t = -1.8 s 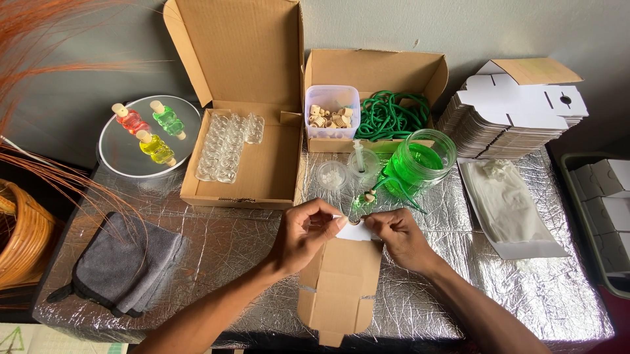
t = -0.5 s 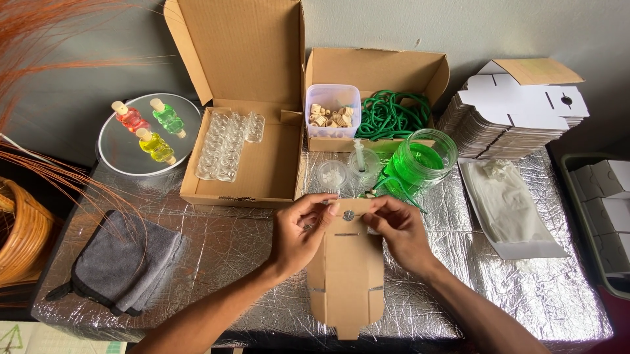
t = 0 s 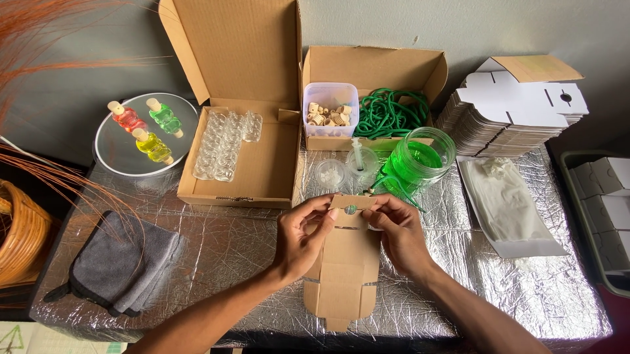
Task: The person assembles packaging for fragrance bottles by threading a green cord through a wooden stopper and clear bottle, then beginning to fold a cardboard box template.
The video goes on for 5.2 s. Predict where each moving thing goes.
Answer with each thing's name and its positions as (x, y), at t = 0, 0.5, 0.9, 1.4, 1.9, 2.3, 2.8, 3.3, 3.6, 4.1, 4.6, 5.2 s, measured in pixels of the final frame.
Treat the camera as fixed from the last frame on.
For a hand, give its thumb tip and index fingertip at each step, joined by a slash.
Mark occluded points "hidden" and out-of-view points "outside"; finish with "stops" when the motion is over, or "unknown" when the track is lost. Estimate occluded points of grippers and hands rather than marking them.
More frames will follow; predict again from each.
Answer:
brown and white cardboard box template: (344, 266) (344, 268) (349, 276) (348, 275) (346, 269) (345, 269) (350, 271) (355, 269) (357, 270) (358, 270) (350, 270) (350, 274)
left hand: (334, 215)/(337, 200) (334, 214)/(335, 198) (332, 218)/(336, 196) (332, 212)/(341, 202) (331, 216)/(337, 205) (333, 213)/(338, 208) (335, 214)/(342, 205) (337, 217)/(337, 205) (338, 215)/(337, 204) (337, 215)/(337, 205) (343, 223)/(350, 212) (338, 224)/(351, 217)
right hand: (364, 212)/(362, 207) (363, 214)/(362, 207) (365, 215)/(365, 213) (367, 216)/(361, 211) (368, 211)/(359, 202) (371, 216)/(357, 201) (368, 212)/(358, 201) (369, 210)/(365, 205) (369, 214)/(367, 205) (364, 215)/(361, 205) (355, 216)/(349, 214) (350, 220)/(348, 220)

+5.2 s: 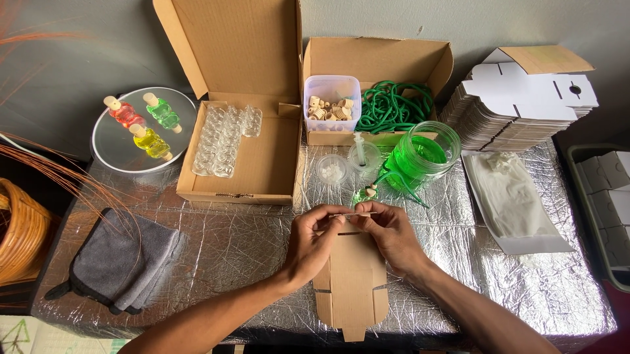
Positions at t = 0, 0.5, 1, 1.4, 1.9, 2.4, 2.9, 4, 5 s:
brown and white cardboard box template: (351, 271) (347, 269) (348, 267) (353, 269) (351, 271) (346, 275) (342, 275) (348, 279) (342, 281)
left hand: (339, 221)/(353, 214) (341, 217)/(343, 215) (339, 217)/(344, 212) (346, 220)/(347, 216) (345, 219)/(347, 217) (344, 223)/(345, 226) (344, 225)/(344, 227) (345, 231)/(337, 245) (341, 229)/(341, 220)
right hand: (351, 217)/(349, 217) (361, 211)/(353, 212) (361, 214)/(353, 212) (358, 216)/(355, 218) (355, 217)/(353, 220) (353, 223)/(349, 225) (362, 225)/(354, 228) (359, 227)/(354, 225) (350, 241)/(346, 228)

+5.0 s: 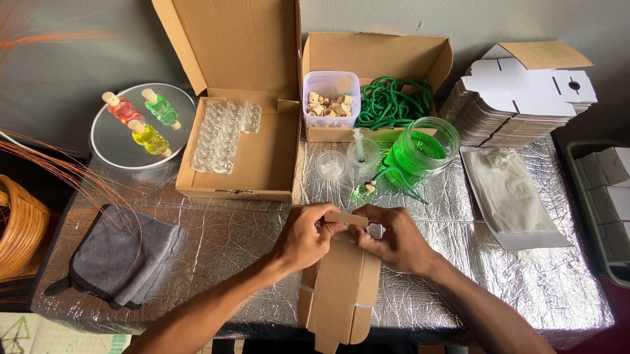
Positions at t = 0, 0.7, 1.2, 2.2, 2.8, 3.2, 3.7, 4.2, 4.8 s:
brown and white cardboard box template: (341, 277) (339, 273) (336, 271) (345, 204) (349, 209) (347, 227) (353, 198) (348, 193) (344, 217)
left hand: (340, 225)/(340, 217) (345, 221)/(339, 218) (345, 222)/(341, 217) (324, 196)/(320, 184) (352, 215)/(345, 222) (342, 214)/(345, 215) (345, 223)/(346, 208) (330, 208)/(331, 214) (325, 203)/(321, 222)
right hand: (348, 237)/(345, 225) (355, 227)/(355, 220) (354, 230)/(353, 221) (357, 213)/(360, 202) (358, 208)/(358, 200) (360, 213)/(356, 209) (363, 216)/(358, 211) (369, 206)/(364, 217) (370, 205)/(373, 220)

